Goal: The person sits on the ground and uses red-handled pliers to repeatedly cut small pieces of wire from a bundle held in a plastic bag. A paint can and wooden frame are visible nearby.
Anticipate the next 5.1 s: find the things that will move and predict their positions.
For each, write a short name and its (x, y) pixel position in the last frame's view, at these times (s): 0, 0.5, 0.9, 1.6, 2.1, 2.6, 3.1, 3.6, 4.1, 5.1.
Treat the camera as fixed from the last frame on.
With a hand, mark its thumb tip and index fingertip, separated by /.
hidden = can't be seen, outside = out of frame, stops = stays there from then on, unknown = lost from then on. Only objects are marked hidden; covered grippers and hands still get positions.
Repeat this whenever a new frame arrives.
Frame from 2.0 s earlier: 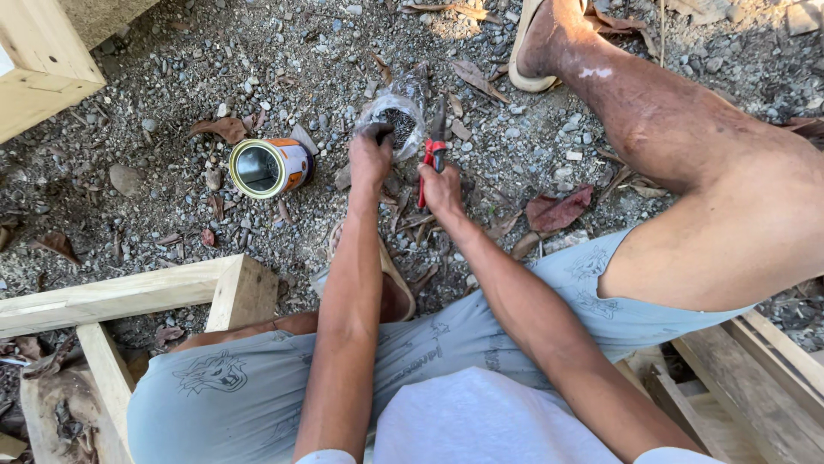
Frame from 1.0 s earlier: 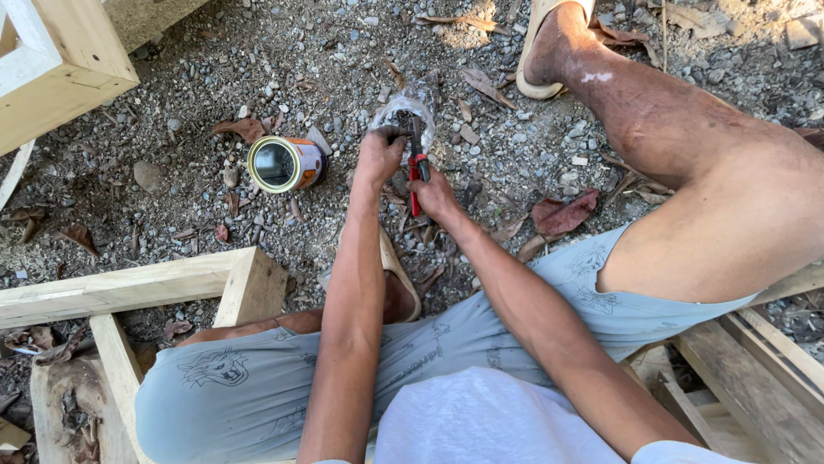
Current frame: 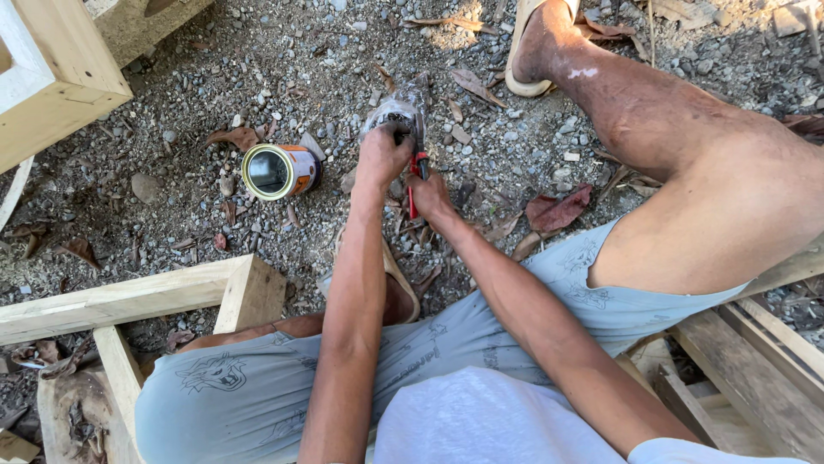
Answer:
red-handled pliers: (420, 160) (435, 154) (417, 156) (415, 161) (427, 162) (462, 149) (443, 144) (414, 144) (405, 142) (403, 145)
left hand: (405, 137)/(406, 130) (429, 131)/(425, 129) (406, 133)/(406, 133) (400, 140)/(401, 142) (376, 127)/(380, 127) (273, 166)/(266, 162) (281, 148)/(282, 140) (377, 111)/(376, 102) (387, 115)/(378, 98) (385, 120)/(377, 104)
right hand: (410, 176)/(407, 184) (426, 175)/(426, 172) (412, 181)/(419, 181) (409, 189)/(410, 200) (422, 176)/(416, 187) (442, 160)/(437, 169) (426, 163)/(421, 176) (405, 172)/(400, 163) (401, 176)/(401, 174) (403, 177)/(399, 156)

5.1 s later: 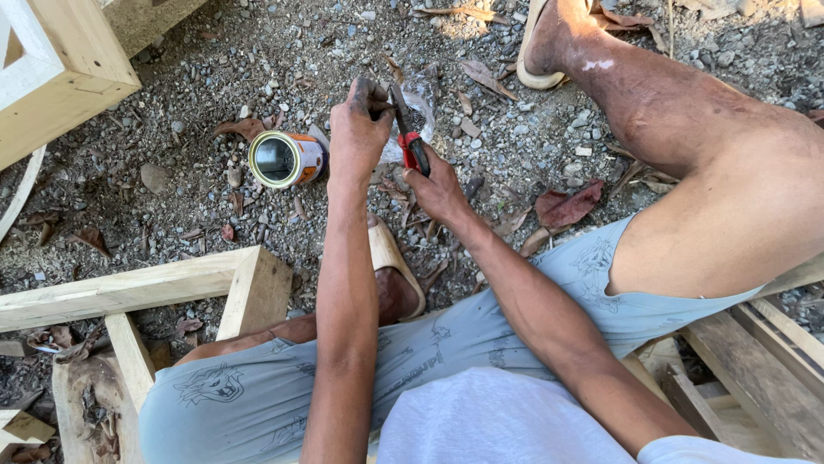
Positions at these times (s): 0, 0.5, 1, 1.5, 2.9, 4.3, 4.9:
red-handled pliers: (408, 137) (472, 121) (470, 121) (467, 123) (426, 146) (423, 153) (448, 140)
left hand: (388, 111)/(380, 95) (274, 112)/(273, 103) (286, 158)/(279, 156) (281, 156)/(272, 155) (393, 130)/(396, 121) (404, 136)/(409, 127) (368, 110)/(368, 104)
right hand: (407, 170)/(403, 148) (455, 139)/(450, 131) (453, 142)/(448, 132) (449, 145)/(453, 127) (420, 173)/(420, 162) (417, 178)/(421, 177) (435, 159)/(433, 170)

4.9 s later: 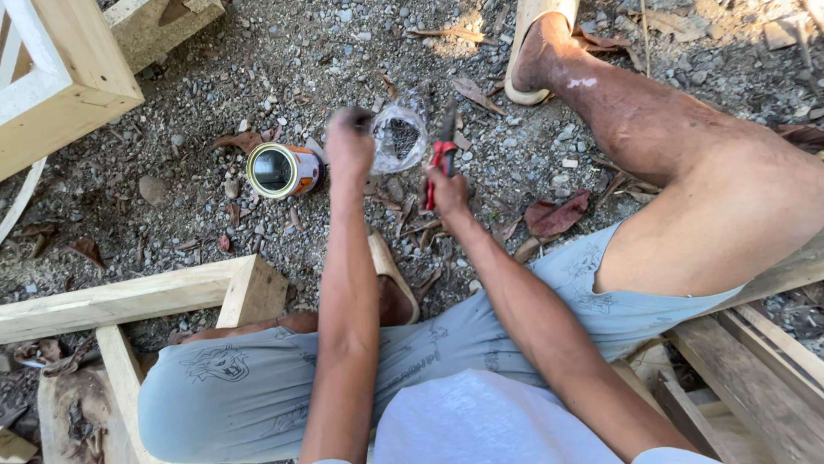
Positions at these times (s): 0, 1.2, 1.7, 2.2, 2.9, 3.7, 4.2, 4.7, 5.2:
red-handled pliers: (442, 151) (453, 147) (429, 154) (425, 157) (408, 164) (411, 165) (439, 151) (460, 144) (460, 144)
left hand: (365, 121)/(365, 115) (402, 145)/(400, 140) (398, 139)/(396, 132) (395, 149)/(392, 137) (396, 142)/(392, 131) (403, 140)/(401, 130) (406, 115)/(406, 111) (282, 163)/(273, 167) (404, 138)/(402, 132)
right hand: (429, 168)/(427, 179) (434, 165)/(431, 177) (418, 176)/(422, 189) (416, 181)/(417, 191) (405, 192)/(406, 191) (407, 183)/(405, 197) (431, 167)/(429, 180) (444, 154)/(438, 164) (445, 154)/(440, 168)

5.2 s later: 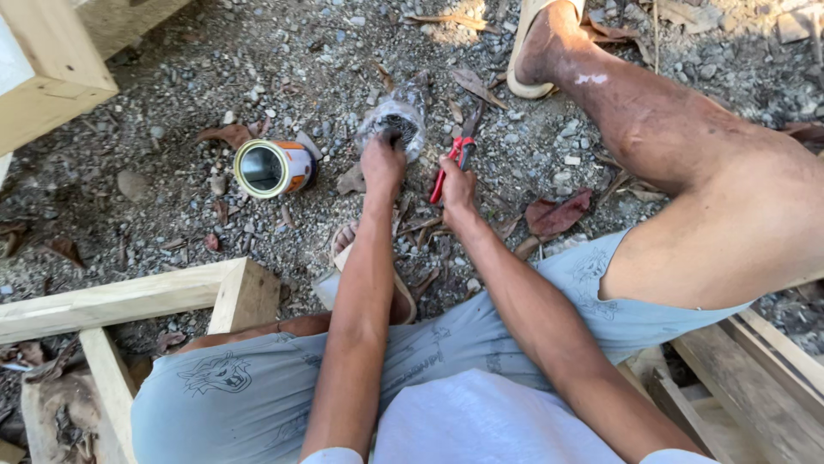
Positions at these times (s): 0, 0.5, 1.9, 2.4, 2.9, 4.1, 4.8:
red-handled pliers: (460, 146) (448, 146) (410, 160) (408, 159) (408, 161) (461, 145) (450, 144)
left hand: (401, 138)/(398, 132) (403, 139)/(403, 135) (393, 136)/(391, 122) (392, 141)/(392, 126) (396, 140)/(396, 127) (286, 158)/(262, 157) (394, 140)/(390, 137)
right hand: (444, 156)/(438, 170) (432, 159)/(427, 173) (403, 185)/(402, 185) (405, 188)/(404, 169) (400, 182)/(402, 194) (445, 153)/(437, 166) (436, 156)/(430, 175)

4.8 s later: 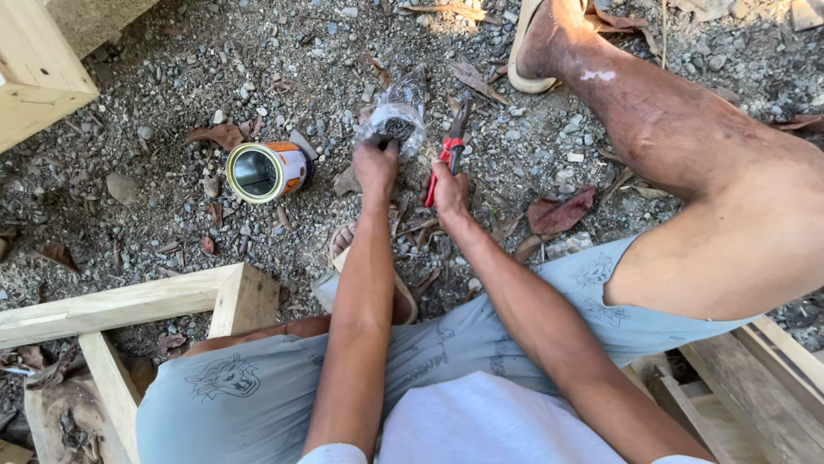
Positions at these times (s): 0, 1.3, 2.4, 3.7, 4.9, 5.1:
red-handled pliers: (451, 146) (409, 164) (419, 155) (457, 145) (416, 153) (416, 154)
left hand: (393, 143)/(388, 139) (396, 137)/(394, 133) (404, 131)/(400, 124) (397, 143)/(388, 139) (402, 126)/(400, 122) (404, 127)/(400, 123)
right hand: (436, 159)/(430, 178) (405, 192)/(404, 191) (413, 178)/(413, 188) (439, 158)/(434, 170) (407, 178)/(405, 184) (406, 181)/(403, 184)

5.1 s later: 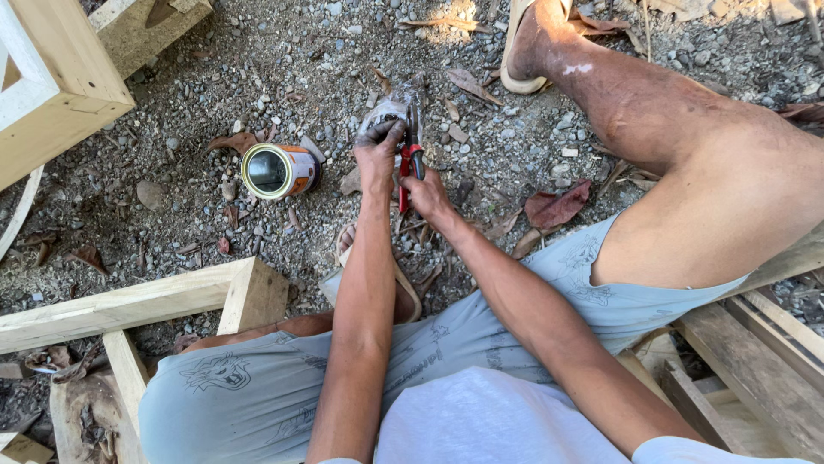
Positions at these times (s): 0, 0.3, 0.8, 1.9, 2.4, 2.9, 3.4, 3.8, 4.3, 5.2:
red-handled pliers: (412, 152) (412, 153) (410, 156) (446, 131) (451, 134) (439, 138) (429, 145) (426, 148) (413, 157) (409, 159)
left hand: (400, 127)/(397, 124) (400, 128)/(397, 127) (402, 129)/(399, 128) (267, 163)/(259, 167) (390, 139)/(386, 136) (400, 149)/(395, 144) (393, 146)/(391, 135) (394, 147)/(394, 136) (399, 130)/(402, 118) (393, 138)/(390, 130)
right hand: (403, 178)/(401, 182) (405, 181)/(404, 180) (404, 177)/(398, 186) (430, 150)/(429, 156) (436, 151)/(433, 159) (426, 156)/(424, 166) (419, 165)/(422, 173) (417, 171)/(421, 177) (407, 182)/(402, 185) (405, 186)/(403, 182)

